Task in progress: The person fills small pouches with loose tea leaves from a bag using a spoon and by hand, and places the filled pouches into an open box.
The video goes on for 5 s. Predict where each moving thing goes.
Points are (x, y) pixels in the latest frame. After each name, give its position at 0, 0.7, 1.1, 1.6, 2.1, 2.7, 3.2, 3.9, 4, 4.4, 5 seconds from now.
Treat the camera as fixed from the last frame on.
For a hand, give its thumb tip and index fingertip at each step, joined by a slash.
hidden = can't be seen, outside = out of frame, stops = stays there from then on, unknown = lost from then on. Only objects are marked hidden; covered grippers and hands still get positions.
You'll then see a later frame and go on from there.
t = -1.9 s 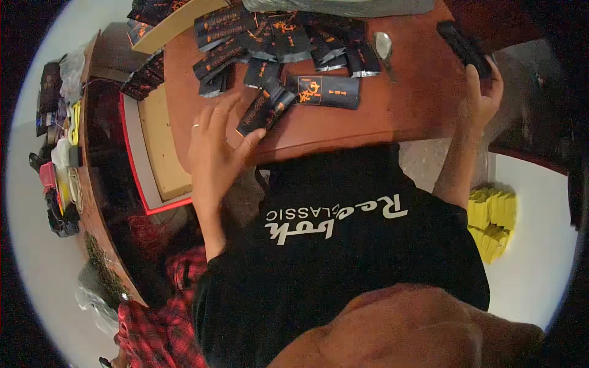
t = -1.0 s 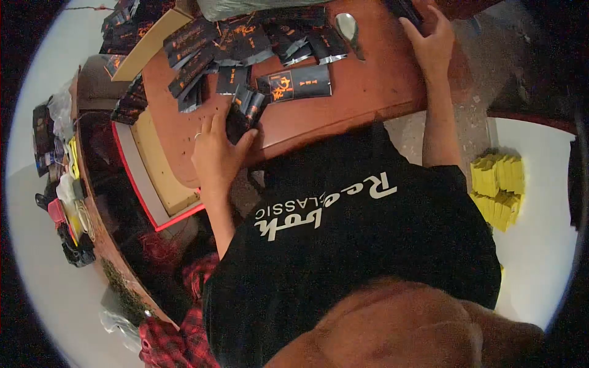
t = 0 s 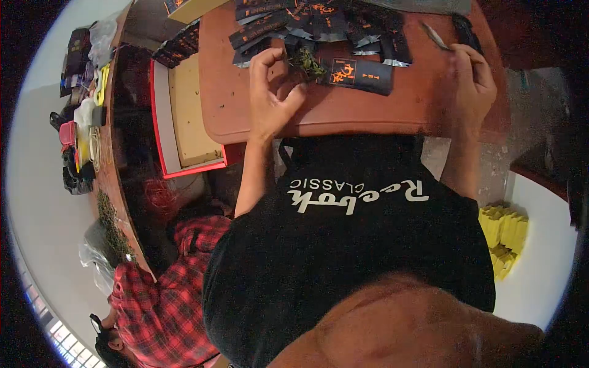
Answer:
metal spoon: (436, 38) (328, 64) (377, 25) (442, 60) (448, 59) (444, 56) (438, 42) (420, 19) (421, 20) (420, 20) outside
black and orange tea pouch: (294, 67) (308, 71) (255, 54) (160, 81) (158, 65) (159, 61) (155, 58) hidden hidden hidden hidden
black and orange tea pouch: (329, 22) (329, 22) (329, 22) (329, 22) (329, 22) (329, 22) (329, 22) (329, 22) (320, 9) (314, 4) outside
left hand: (300, 88)/(283, 55) (318, 85)/(298, 51) (266, 74)/(239, 52) (172, 82)/(160, 84) (168, 64)/(156, 71) (169, 62)/(153, 72) (168, 61)/(162, 62) (290, 2)/outside (298, 2)/outside (300, 5)/outside outside
right hand: (459, 52)/(456, 44) (358, 89)/(344, 79) (411, 50)/(405, 38) (465, 73)/(459, 63) (466, 73)/(457, 63) (461, 72)/(455, 63) (458, 61)/(451, 51) (447, 38)/(439, 28) (449, 41)/(440, 31) (447, 37)/(439, 28) (454, 18)/(443, 6)

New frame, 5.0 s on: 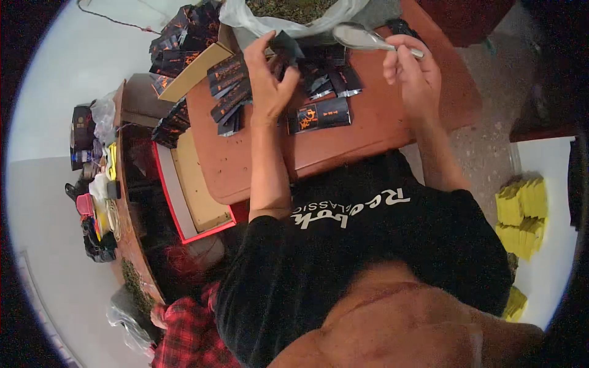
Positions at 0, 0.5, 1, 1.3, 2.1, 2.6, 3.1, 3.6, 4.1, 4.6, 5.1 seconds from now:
metal spoon: (364, 39) (311, 43) (318, 44) (309, 58) (309, 57) (305, 52) (330, 2) (321, 1) (315, 0) (280, 40) (317, 7)
black and orange tea pouch: (283, 53) (283, 59) (285, 58) (291, 68) (297, 69) (290, 65) (278, 61) (268, 56) (272, 56) stops
left hand: (292, 67)/(271, 36) (289, 71)/(267, 43) (290, 73)/(269, 49) (294, 76)/(280, 51) (301, 78)/(286, 53) (297, 76)/(280, 56) (286, 72)/(265, 57) (275, 66)/(253, 56) (278, 66)/(255, 54) (283, 68)/(260, 56) (282, 69)/(261, 56)
right hand: (401, 49)/(388, 40) (339, 57)/(329, 46) (345, 57)/(334, 47) (335, 51)/(325, 51) (327, 41)/(317, 45) (326, 45)/(318, 42) outside outside outside (285, 26)/(283, 28) outside

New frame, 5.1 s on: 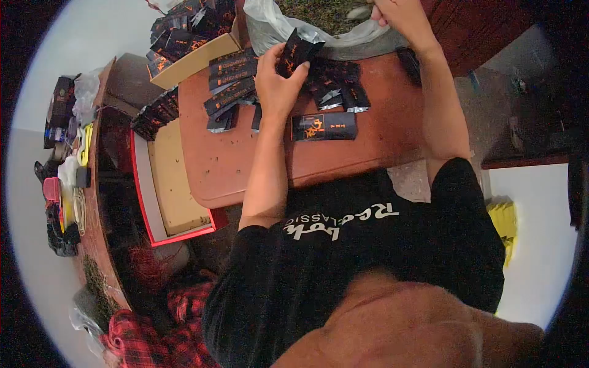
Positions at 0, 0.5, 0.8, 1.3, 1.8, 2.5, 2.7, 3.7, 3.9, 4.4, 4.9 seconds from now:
metal spoon: (361, 13) (350, 15) (345, 16) (328, 24) (341, 17) (342, 18) (342, 19) (316, 33) (344, 18) stops
right hand: outside/(374, 1) (351, 5)/(347, 13) (363, 5)/(357, 12) (355, 4)/(351, 13) outside/(357, 8) (349, 8)/(345, 16) (359, 6)/(353, 13) (335, 22)/(328, 22) (362, 2)/(360, 12) (339, 15)/(336, 21) (365, 6)/(359, 14)

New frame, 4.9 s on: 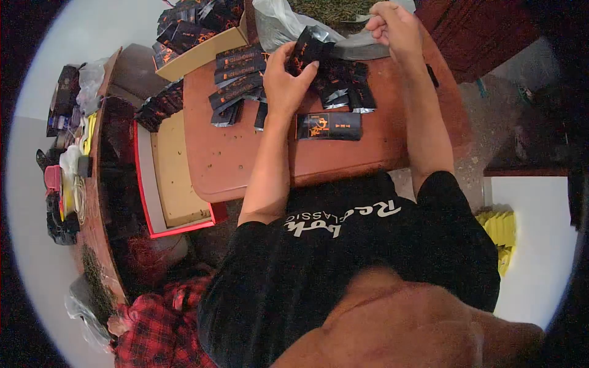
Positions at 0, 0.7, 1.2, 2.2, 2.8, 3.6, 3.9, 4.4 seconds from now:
metal spoon: (361, 18) (325, 35) (398, 57) (417, 76) (413, 77) (408, 81) stops
black and orange tea pouch: (310, 52) (309, 49) (285, 44) (181, 98) (179, 95) hidden hidden hidden
black and orange tea pouch: (236, 91) (236, 91) (236, 91) (236, 91) (236, 91) (233, 91) (219, 90) (228, 138)
left hand: (315, 64)/(294, 46) (315, 64)/(294, 46) (293, 67)/(267, 48) (191, 102)/(177, 103) (188, 102)/(175, 103) (225, 106)/(206, 87) (209, 103)/(188, 78) (222, 147)/(213, 107)
right hand: (380, 5)/(374, 12) (340, 33)/(336, 28) (425, 66)/(418, 62) (442, 81)/(435, 76) (437, 81)/(429, 78) (432, 83)/(423, 79) stops

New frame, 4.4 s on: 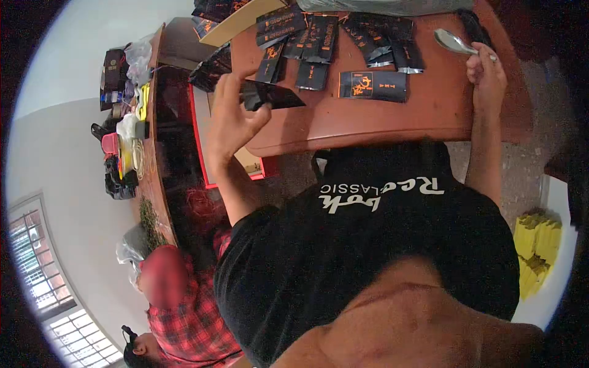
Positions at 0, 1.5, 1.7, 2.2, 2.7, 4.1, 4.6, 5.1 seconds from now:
metal spoon: (456, 43) (417, 1) outside (355, 5) outside outside outside outside
black and orange tea pouch: (271, 96) (340, 18) (340, 13) (340, 21) (341, 16) (335, 7) (337, 10) (341, 8)
left hand: (263, 105)/(251, 70) (340, 38)/(316, 4) (339, 31)/outside (344, 31)/(320, 5) (343, 31)/(322, 8) (341, 21)/(314, 6) stops
right hand: (483, 51)/(473, 43) (473, 27)/(454, 12) (407, 20)/(395, 4) outside outside outside outside outside

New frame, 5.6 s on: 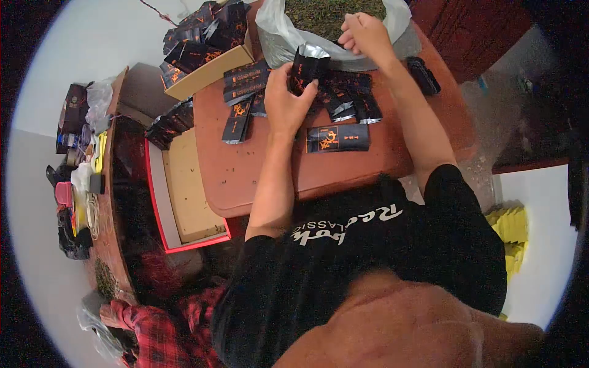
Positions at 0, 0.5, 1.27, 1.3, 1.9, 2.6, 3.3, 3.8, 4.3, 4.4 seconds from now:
metal spoon: (346, 30) (353, 30) (323, 48) (321, 50) (342, 40) (359, 32) (323, 50) (345, 37) (416, 75) (421, 78)
black and orange tea pouch: (308, 69) (307, 68) (310, 66) (310, 67) (308, 68) (311, 68) (311, 66) (306, 67) (168, 115) (168, 123)
left hand: (313, 82)/(292, 66) (313, 82)/(293, 66) (313, 82)/(293, 66) (313, 82)/(294, 66) (315, 83)/(294, 67) (316, 83)/(296, 66) (317, 83)/(297, 66) (315, 83)/(292, 65) (186, 125)/(162, 120) (178, 129)/(161, 129)
right hand: (346, 17)/(343, 29) (367, 17)/(357, 21) (333, 35)/(327, 38) (330, 41)/(324, 42) (368, 16)/(368, 23) (377, 14)/(368, 18) (337, 34)/(332, 36) (378, 39)/(370, 33) (445, 83)/(433, 76) (443, 88)/(439, 81)

